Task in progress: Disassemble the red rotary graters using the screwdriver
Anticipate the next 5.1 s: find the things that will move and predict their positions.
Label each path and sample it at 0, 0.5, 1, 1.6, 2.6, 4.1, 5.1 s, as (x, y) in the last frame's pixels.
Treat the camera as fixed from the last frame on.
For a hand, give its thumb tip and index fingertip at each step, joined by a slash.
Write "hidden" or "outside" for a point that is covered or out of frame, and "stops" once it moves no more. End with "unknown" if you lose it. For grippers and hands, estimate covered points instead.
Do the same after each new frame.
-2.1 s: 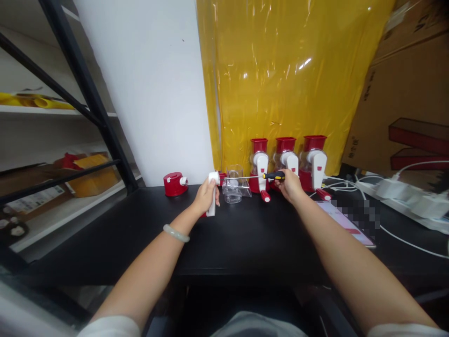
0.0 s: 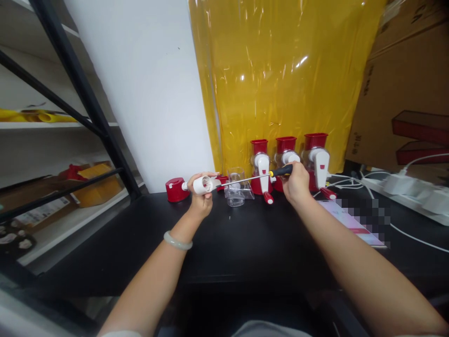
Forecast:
black and yellow screwdriver: (264, 175) (263, 177) (254, 186) (254, 195) (259, 213) (264, 202) (264, 202)
white crank arm with red grip: (203, 186) (205, 183) (207, 194) (209, 198) (209, 197) (205, 187) (206, 185)
left hand: (210, 197)/(202, 177) (213, 188)/(205, 173) (217, 181)/(214, 185) (221, 189)/(215, 193) (220, 189)/(214, 194) (208, 186)/(207, 182) (205, 183)/(207, 181)
right hand: (292, 161)/(290, 165) (293, 162)/(290, 166) (274, 172)/(276, 171) (272, 172)/(278, 177) (277, 214)/(281, 207) (206, 180)/(212, 191) unknown

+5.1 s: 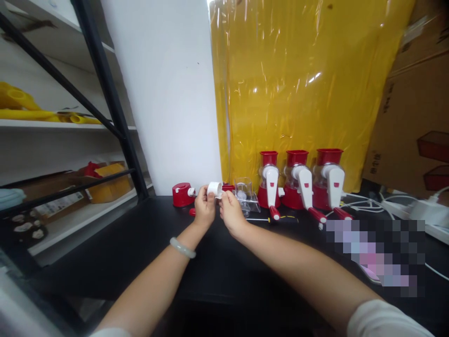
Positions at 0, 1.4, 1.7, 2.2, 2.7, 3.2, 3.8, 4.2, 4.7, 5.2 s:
white crank arm with red grip: (213, 193) (205, 196) (211, 203) (214, 207) (212, 205) (213, 213) (216, 210) (221, 201) stops
white crank cover plate: hidden (233, 190) (230, 191) (227, 193) (221, 199) (220, 217) (225, 213) (225, 207) (222, 211) (221, 211)
left hand: (211, 191)/(213, 189) (196, 180)/(202, 187) (208, 182)/(217, 191) (216, 185)/(225, 199) (214, 183)/(219, 196) (224, 191)/(223, 205) (226, 191)/(227, 202) (226, 201)/(228, 199) (229, 207)/(227, 206) (229, 207)/(226, 209)

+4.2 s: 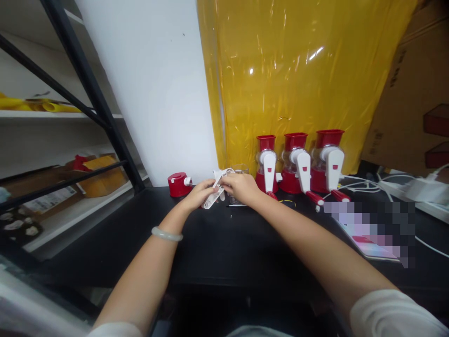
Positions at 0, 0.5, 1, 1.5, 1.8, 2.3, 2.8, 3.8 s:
white crank cover plate: (220, 196) (218, 199) (217, 200) (217, 200) (217, 200) (216, 201) (215, 201) (211, 196)
left hand: (222, 190)/(223, 187) (225, 195)/(223, 195) (224, 195)/(222, 197) (222, 193)/(222, 195) (222, 193)/(221, 195) (222, 191)/(220, 195) (220, 191)/(220, 195) (214, 190)/(218, 191)
right hand: (221, 186)/(220, 185) (222, 188)/(220, 187) (223, 189)/(219, 188) (224, 189)/(219, 189) (223, 189)/(219, 189) (223, 190)/(219, 189) (220, 191)/(219, 190) (235, 212)/(233, 215)

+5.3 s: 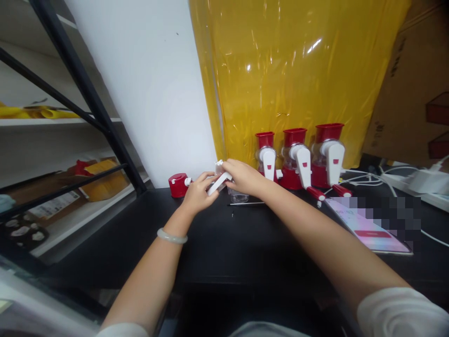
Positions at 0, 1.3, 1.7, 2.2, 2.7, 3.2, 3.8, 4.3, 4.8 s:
white crank arm with red grip: (218, 183) (220, 185) (221, 186) (222, 186) (221, 184) (222, 180) (218, 174) stops
small red latch: hidden hidden hidden hidden hidden hidden (235, 165) (235, 206) (236, 212)
left hand: (216, 189)/(221, 178) (219, 188)/(223, 182) (219, 188)/(223, 182) (219, 188)/(223, 182) (219, 187)/(222, 182) (216, 185)/(220, 180) (211, 182)/(213, 179) stops
right hand: (225, 181)/(222, 175) (228, 184)/(220, 183) (228, 186)/(221, 184) (229, 186)/(222, 181) (229, 184)/(226, 180) (223, 182)/(231, 171) (237, 172)/(230, 166) (242, 209)/(234, 210) (242, 216)/(234, 215)

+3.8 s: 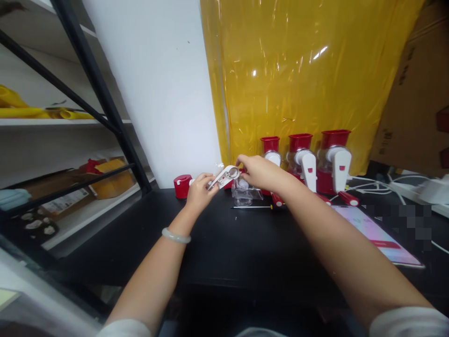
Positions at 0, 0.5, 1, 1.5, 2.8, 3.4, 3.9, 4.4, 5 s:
white crank cover plate: (217, 171) (217, 173) (218, 173) (218, 174) (222, 190) (222, 183) (227, 189) stops
small red latch: (241, 168) (239, 209) (240, 215) stops
left hand: (216, 184)/(218, 182) (216, 184)/(218, 182) (217, 185)/(219, 183) (217, 185)/(219, 183) (220, 183)/(220, 187) (220, 180)/(222, 183) (224, 179)/(225, 184) (234, 190)/(227, 186) (235, 189)/(228, 185)
right hand: (242, 175)/(235, 169) (245, 212)/(238, 213) (246, 220)/(237, 218) (248, 217)/(238, 219) (230, 172)/(221, 168) (229, 175)/(229, 175) (234, 178)/(229, 170) (232, 177)/(226, 173) (231, 177)/(229, 176)

